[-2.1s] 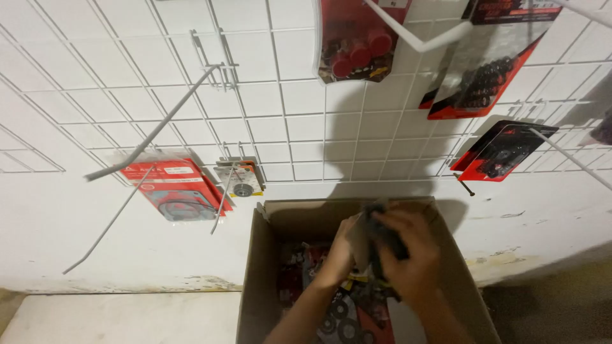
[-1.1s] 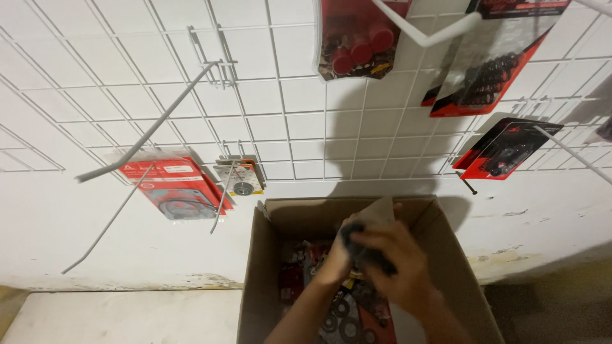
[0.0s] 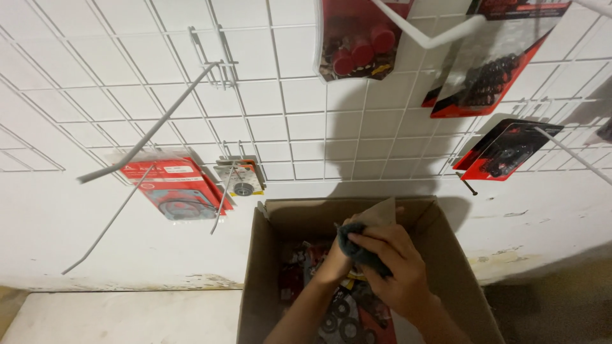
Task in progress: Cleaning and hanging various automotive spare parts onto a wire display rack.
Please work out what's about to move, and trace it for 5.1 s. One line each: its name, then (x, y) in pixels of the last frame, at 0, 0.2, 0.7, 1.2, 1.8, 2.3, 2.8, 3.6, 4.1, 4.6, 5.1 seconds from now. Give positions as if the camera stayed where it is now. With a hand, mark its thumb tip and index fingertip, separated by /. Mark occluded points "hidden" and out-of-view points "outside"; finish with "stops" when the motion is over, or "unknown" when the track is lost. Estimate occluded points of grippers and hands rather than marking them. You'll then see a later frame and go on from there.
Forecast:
red and black gasket ring package: (371, 224) (366, 240) (363, 224) (344, 214) (345, 220) (356, 223) (369, 227) (366, 217) (366, 202) (335, 199) (371, 219)
dark gray and yellow cleaning cloth: (361, 248) (395, 230) (366, 246) (351, 252) (383, 236) (355, 255) (370, 248) (366, 248) (384, 250) (406, 238) (408, 242)
left hand: (367, 221)/(379, 232) (366, 223)/(377, 234) (343, 238)/(351, 245) (332, 256)/(338, 261) (332, 257)/(337, 263) (366, 230)/(369, 235) (372, 231)/(374, 235) (359, 216)/(377, 197) (365, 212)/(325, 174) (326, 199)/(337, 171) (366, 216)/(389, 199)
right hand: (358, 260)/(353, 238) (390, 231)/(391, 205) (371, 258)/(357, 233) (361, 269)/(345, 248) (385, 250)/(375, 218) (357, 270)/(349, 247) (368, 257)/(367, 232) (341, 267)/(362, 232) (393, 233)/(408, 214) (414, 217)/(416, 195) (406, 229)/(409, 207)

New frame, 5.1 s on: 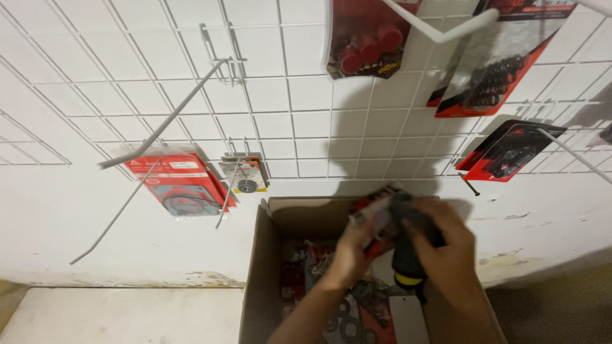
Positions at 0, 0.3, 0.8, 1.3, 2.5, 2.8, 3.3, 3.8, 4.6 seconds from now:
red and black gasket ring package: (375, 218) (366, 214) (364, 224) (364, 229) (339, 208) (347, 203) (346, 199) (342, 204) (369, 212)
dark gray and yellow cleaning cloth: (411, 241) (394, 235) (387, 226) (376, 226) (355, 256) (360, 244) (367, 244) (393, 236) (380, 230)
left hand: (370, 215)/(393, 198) (344, 206)/(375, 184) (347, 204)/(352, 200) (355, 210)/(361, 205) (316, 202)/(338, 174) (321, 200)/(351, 171) (306, 193)/(344, 162) (304, 193)/(342, 166) (348, 210)/(376, 193)
right hand: (409, 228)/(412, 206) (401, 233)/(391, 205) (400, 233)/(386, 212) (385, 245)/(369, 223) (364, 267)/(353, 234) (370, 263)/(355, 228) (371, 258)/(368, 225) (394, 247)/(392, 214) (391, 242)/(383, 209)

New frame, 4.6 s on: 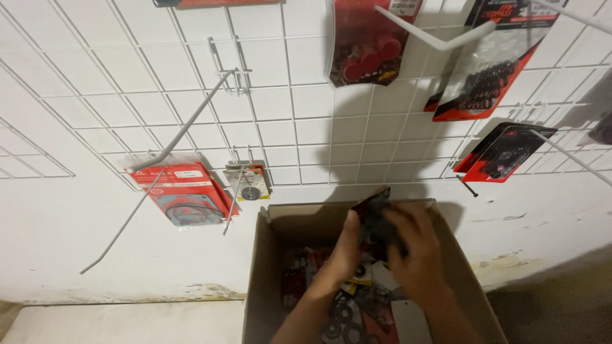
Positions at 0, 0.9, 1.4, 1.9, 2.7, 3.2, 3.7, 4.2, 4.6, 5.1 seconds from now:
red and black gasket ring package: (371, 215) (375, 221) (375, 219) (373, 220) (365, 224) (372, 234) (369, 239) (369, 239) (351, 214) (348, 213)
dark gray and yellow cleaning cloth: (382, 232) (402, 214) (404, 214) (401, 214) (391, 219) (402, 215) (384, 232) (390, 228) (390, 223) (386, 232)
left hand: (351, 213)/(377, 197) (363, 209)/(365, 236) (367, 212)/(372, 230) (367, 210)/(372, 227) (339, 213)/(342, 204) (342, 217)/(344, 204) (351, 217)/(375, 210) (344, 218)/(352, 214) (314, 200)/(356, 191) (313, 203)/(362, 186)
right hand: (393, 245)/(385, 212) (417, 236)/(402, 201) (420, 235)/(407, 202) (417, 237)/(405, 203) (406, 237)/(386, 211) (416, 235)/(400, 204) (395, 249)/(374, 224) (401, 240)/(386, 214) (407, 242)/(384, 216) (398, 253)/(383, 221)

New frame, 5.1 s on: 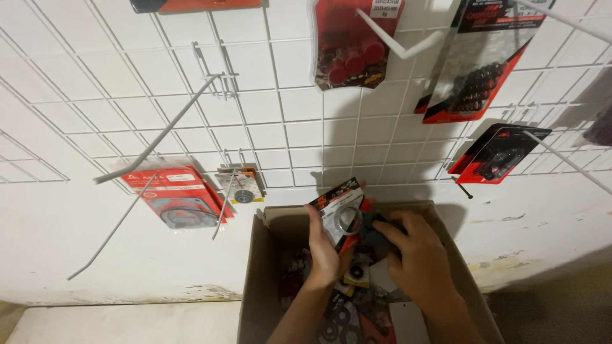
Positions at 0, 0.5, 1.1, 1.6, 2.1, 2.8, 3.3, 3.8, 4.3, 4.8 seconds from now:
red and black gasket ring package: (341, 215) (344, 215) (338, 216) (352, 221) (348, 218) (352, 222) (355, 224) (354, 224) (355, 220) (364, 218)
dark gray and yellow cleaning cloth: (381, 234) (354, 256) (374, 255) (377, 247) (408, 224) (366, 269) (367, 274) (372, 271) (376, 251) (362, 241)
left hand: (305, 206)/(356, 188) (313, 218)/(336, 184) (297, 213)/(337, 177) (322, 226)/(365, 191) (307, 194)/(353, 178) (312, 204)/(349, 188) (318, 203)/(361, 185) (313, 205)/(346, 191) (325, 212)/(359, 196) (340, 211)/(380, 198)
right hand: (393, 255)/(377, 223) (368, 280)/(351, 247) (398, 277)/(368, 242) (393, 270)/(366, 238) (425, 249)/(403, 213) (375, 289)/(359, 226) (371, 290)/(361, 225) (377, 286)/(357, 234) (378, 269)/(370, 236) (370, 263)/(359, 230)

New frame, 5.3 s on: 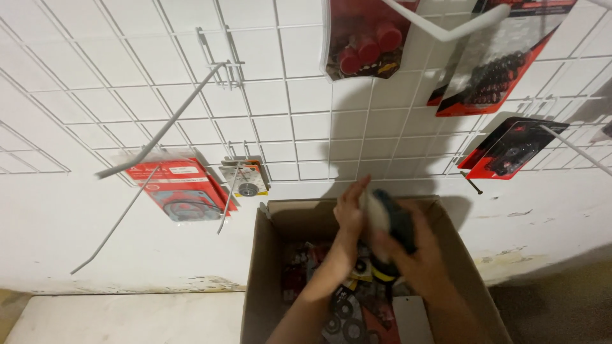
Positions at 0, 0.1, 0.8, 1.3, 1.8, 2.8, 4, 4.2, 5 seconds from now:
red and black gasket ring package: (375, 222) (379, 220) (371, 218) (338, 197) (356, 211) (208, 252) (122, 202) (125, 200) (218, 99)
dark gray and yellow cleaning cloth: (396, 232) (418, 233) (394, 208) (371, 279) (330, 298) stops
left hand: (370, 197)/(367, 177) (371, 206)/(345, 163) (349, 206)/(353, 199) (310, 189)/(336, 165) (363, 208)/(345, 168) (170, 218)/(151, 208) (60, 156)/(54, 148) (71, 150)/(69, 147) (186, 70)/(185, 76)
right hand: (381, 240)/(395, 205) (404, 226)/(409, 199) (395, 222)/(402, 187) (368, 287)/(362, 258) (364, 258)/(373, 216) (273, 193)/(267, 176) (207, 136)/(209, 120) (213, 142)/(211, 130) (256, 69)/(268, 42)

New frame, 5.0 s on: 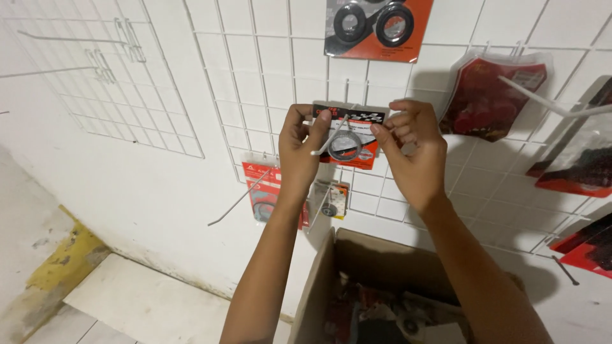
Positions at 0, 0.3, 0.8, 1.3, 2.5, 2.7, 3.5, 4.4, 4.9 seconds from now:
red and black gasket ring package: (347, 138) (358, 129) (362, 127) (362, 142) stops
dark gray and yellow cleaning cloth: (379, 333) (379, 333) (379, 333) (379, 333) outside outside (526, 289) (441, 269) (440, 270)
small white and yellow seal package: (410, 325) (410, 325) (410, 325) (410, 325) (401, 341) (405, 323) (434, 267) (422, 291) (426, 295)
left hand: (326, 113)/(322, 117) (344, 106)/(332, 111) (351, 115)/(331, 110) (332, 215)/(313, 209) outside/(393, 324) (392, 326)/(387, 323) (428, 269)/(415, 240) (399, 250)/(427, 249) (393, 241)/(424, 240)
right hand: (378, 124)/(394, 107) (383, 125)/(392, 106) (386, 130)/(395, 107) (395, 272)/(405, 261) outside outside (497, 281)/(551, 265) (459, 288)/(429, 279) (469, 291)/(429, 279)

